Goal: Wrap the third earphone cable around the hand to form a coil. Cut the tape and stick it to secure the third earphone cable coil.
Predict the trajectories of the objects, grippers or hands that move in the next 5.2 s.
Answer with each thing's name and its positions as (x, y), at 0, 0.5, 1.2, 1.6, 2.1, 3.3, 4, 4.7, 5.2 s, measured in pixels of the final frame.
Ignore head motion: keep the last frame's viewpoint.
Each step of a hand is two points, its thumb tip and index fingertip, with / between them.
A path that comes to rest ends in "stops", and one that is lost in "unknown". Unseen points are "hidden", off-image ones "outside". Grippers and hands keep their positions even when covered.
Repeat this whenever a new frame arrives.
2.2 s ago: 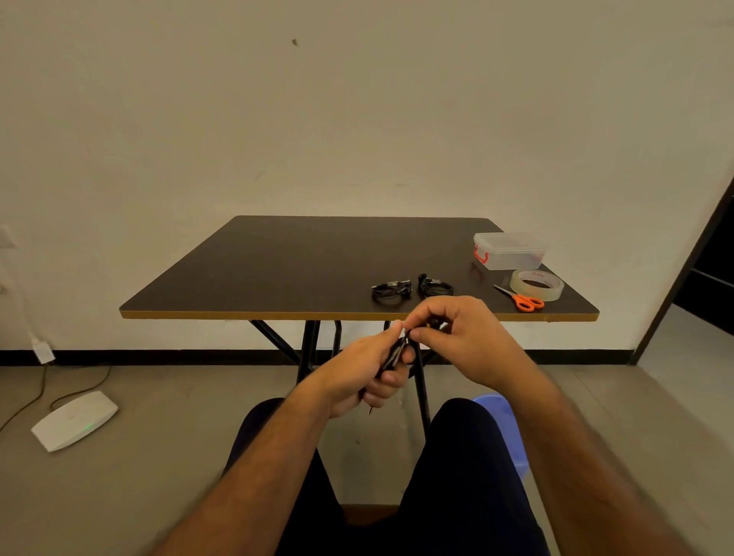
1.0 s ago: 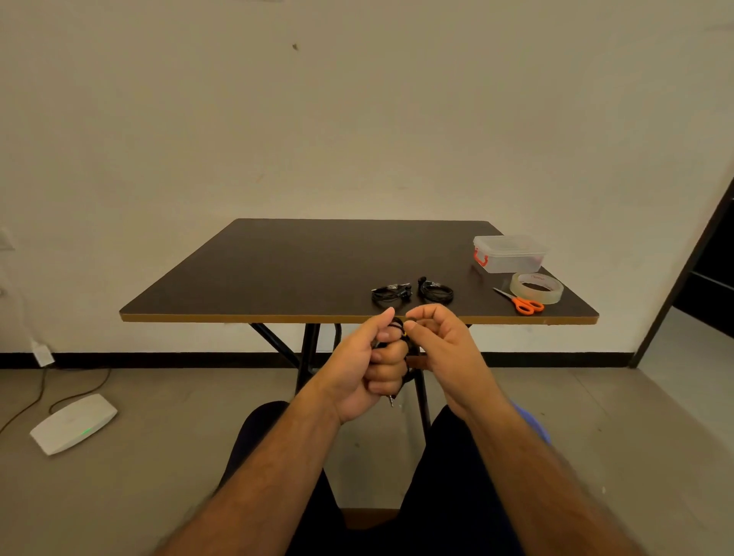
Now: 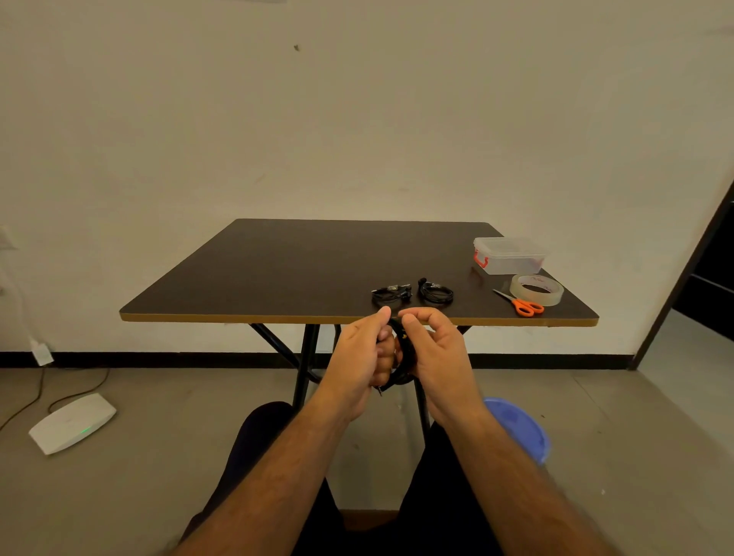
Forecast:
black earphone cable: (398, 353) (391, 341) (339, 285) (322, 280) (326, 287) stops
orange-handled scissors: (522, 305) (522, 305) (522, 305) (522, 305) (522, 305) (522, 305) (522, 305) (523, 312) (546, 288)
left hand: (386, 309)/(385, 342) (384, 294)/(379, 322) (337, 275)/(340, 283) (317, 274)/(316, 282) (323, 282)/(317, 287) (336, 240)/(335, 246) (494, 279)/(488, 277) (506, 289)/(502, 286) (506, 286)/(504, 288)
right hand: (408, 314)/(396, 311) (389, 315)/(387, 302) (348, 269)/(345, 267) (330, 266)/(328, 266) (328, 274)/(332, 279) (379, 248)/(378, 249) (529, 289)/(529, 288) (527, 315)/(526, 300) (546, 290)/(548, 283)

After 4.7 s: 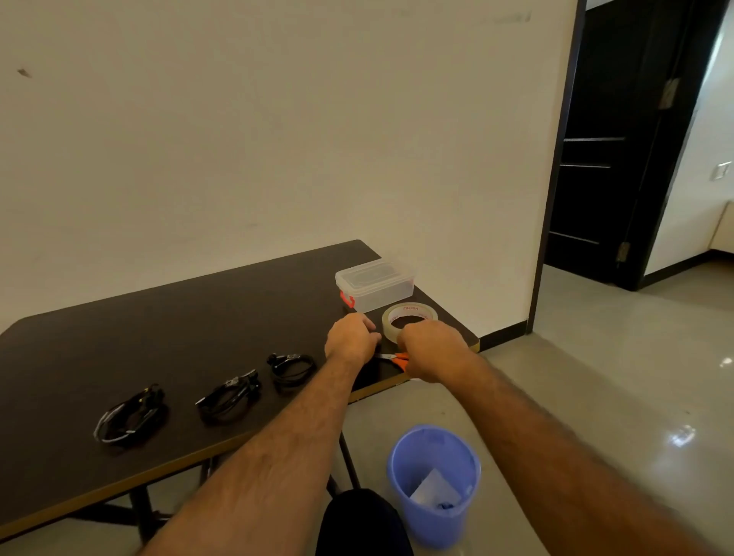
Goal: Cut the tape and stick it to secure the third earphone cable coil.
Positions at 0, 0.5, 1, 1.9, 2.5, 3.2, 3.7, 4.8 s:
orange-handled scissors: (400, 360) (416, 325) (408, 329) (404, 320) (411, 305) (406, 357) (395, 354) (397, 351)
left hand: (377, 333)/(374, 328) (377, 330)/(376, 331) (370, 330)/(371, 330) (361, 346)/(353, 346) (359, 345)/(358, 353) (362, 343)/(364, 349) (365, 341)/(368, 348) (342, 327)/(343, 343)
right hand: (404, 366)/(401, 343) (416, 329)/(417, 318) (408, 333)/(411, 314) (401, 324)/(418, 309) (408, 309)/(420, 303) (397, 336)/(395, 379) (386, 331)/(381, 374) (385, 354)/(403, 347)

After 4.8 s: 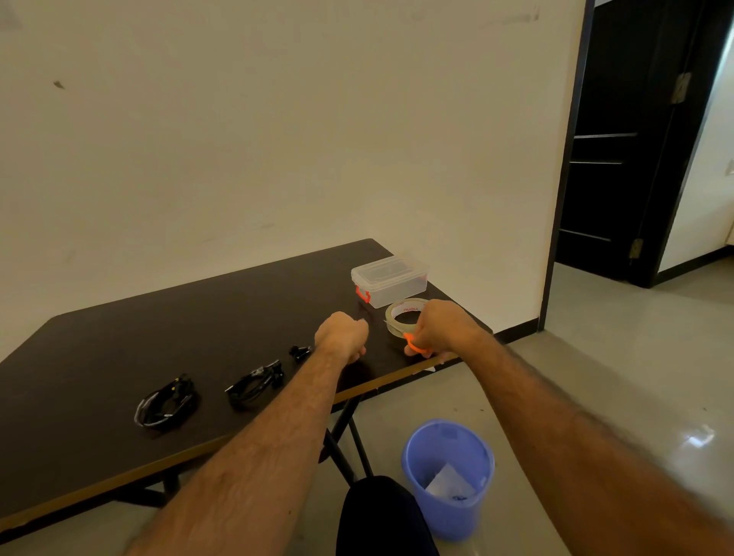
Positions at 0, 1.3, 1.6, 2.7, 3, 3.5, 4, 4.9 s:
black earphone cable: (166, 404) (166, 404) (166, 404) (166, 404) (166, 405) (163, 411) (165, 375) outside
piece of clear tape: hidden (362, 322) (271, 321) (164, 341) (186, 353) (192, 345) (169, 294) hidden
left hand: (361, 320)/(361, 336) (359, 326)/(358, 329) (270, 335)/(268, 337) (138, 389)/(135, 400) (168, 399)/(155, 406) (160, 401)/(156, 405) (167, 336)/(166, 348) (7, 165)/(87, 225)
right hand: (403, 346)/(420, 339) (372, 301)/(371, 317) (279, 314)/(272, 329) (171, 317)/(179, 320) (194, 332)/(199, 336) (194, 332)/(201, 335) (176, 268)/(185, 278) outside/(10, 84)

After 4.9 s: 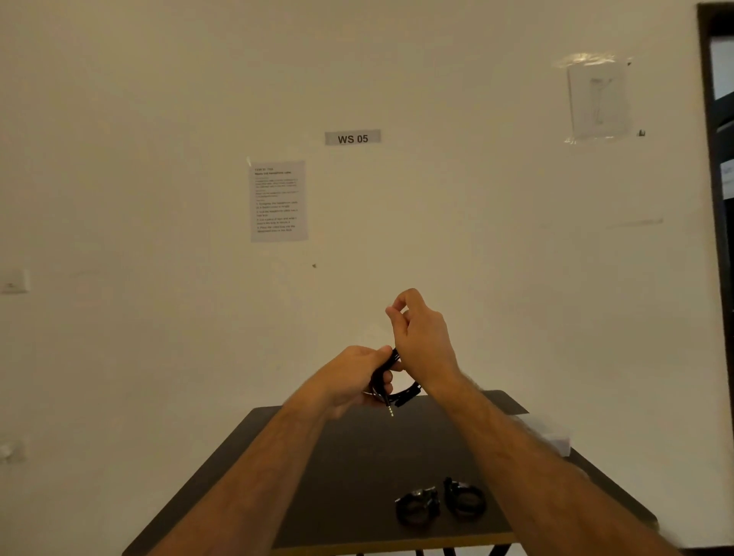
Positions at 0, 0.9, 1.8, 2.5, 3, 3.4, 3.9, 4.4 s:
black earphone cable: (393, 381) (415, 345) (418, 348) (421, 349) (422, 346) (425, 347) (413, 353) (422, 357)
left hand: (389, 343)/(405, 370) (397, 306)/(406, 332) (398, 312)/(406, 336) (399, 311)/(409, 335) (400, 307)/(407, 334) (405, 313)/(419, 340) (402, 318)/(409, 340) (407, 317)/(419, 339)
right hand: (391, 307)/(394, 312) (414, 280)/(417, 283) (427, 312)/(431, 299) (420, 318)/(421, 308) (414, 320)/(418, 305) (418, 320)/(420, 310) (408, 328)/(418, 312) (422, 305)/(427, 319)

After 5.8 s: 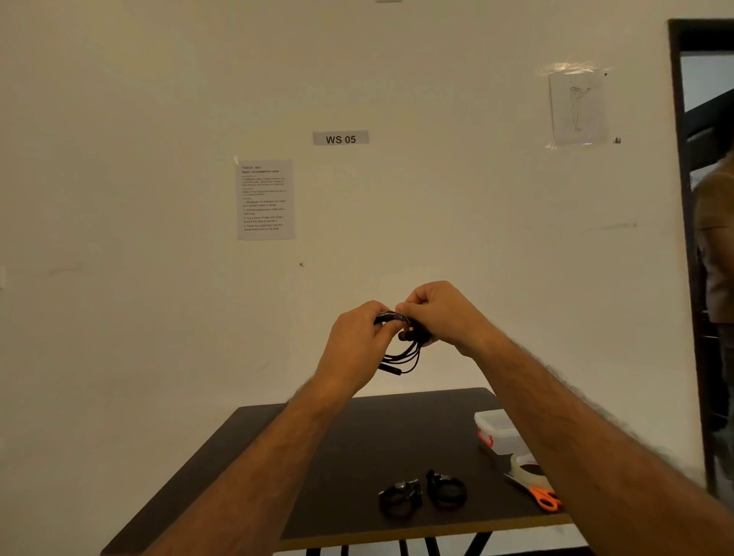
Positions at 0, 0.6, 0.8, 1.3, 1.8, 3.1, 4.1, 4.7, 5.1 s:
black earphone cable: (399, 342) (400, 343) (398, 343) (395, 344) (393, 351) (386, 357) (394, 365) (393, 371) (387, 385)
piece of clear tape: (397, 315) (398, 317) (398, 318) (394, 323) (393, 333) (384, 334) (397, 339) (384, 374) (376, 396)
left hand: (399, 315)/(393, 314) (400, 318)/(402, 316) (398, 317)/(394, 314) (394, 321)/(388, 327) (382, 332)/(386, 344) (366, 331)/(386, 336) (379, 327)/(390, 339) (379, 334)/(386, 345) (376, 347)/(379, 361)
right hand: (398, 304)/(402, 317) (402, 329)/(396, 344) (404, 304)/(401, 322) (397, 329)/(395, 321) (398, 342)/(392, 326) (389, 325)/(385, 330) (401, 320)/(391, 327) (389, 341)/(387, 343) (385, 359)/(386, 360)

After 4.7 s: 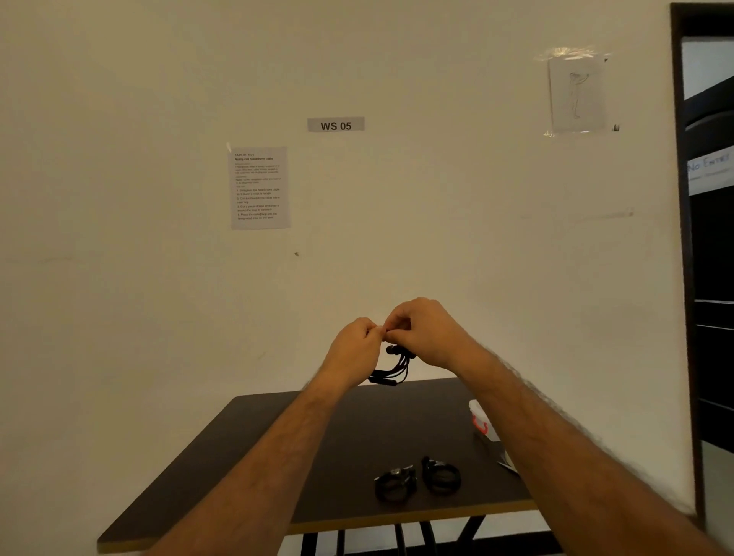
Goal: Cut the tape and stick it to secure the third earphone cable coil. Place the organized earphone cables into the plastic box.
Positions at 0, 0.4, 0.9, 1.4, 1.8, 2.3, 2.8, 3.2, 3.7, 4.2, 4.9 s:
black earphone cable: (389, 360) (383, 374) (365, 433) (360, 461) (359, 468) (358, 472) (359, 465) stops
piece of clear tape: (380, 363) (372, 385) (363, 410) (358, 444) (359, 456) (359, 462) (363, 462) hidden hidden hidden hidden
clear plastic box with red latches: (482, 421) (482, 421) (482, 421) (482, 421) (482, 421) (482, 421) (482, 421) (482, 421) (505, 411) (454, 402) (358, 427)
left hand: (375, 323)/(382, 334) (373, 336)/(376, 350) (357, 399)/(362, 419) (343, 461)/(346, 462) (345, 464)/(342, 467) (345, 457)/(341, 463) (363, 427)/(360, 435) (448, 398)/(443, 404) (486, 410)/(474, 410) (434, 398)/(428, 400) (337, 428)/(334, 433)
right hand: (385, 331)/(383, 332) (381, 348)/(382, 349) (367, 408)/(369, 415) (367, 446)/(367, 451) (366, 455)/(369, 460) (366, 461)/(368, 463) (384, 437)/(382, 438) (470, 395)/(471, 398) (514, 401)/(525, 398) (466, 393)/(480, 390) (370, 417)/(386, 413)

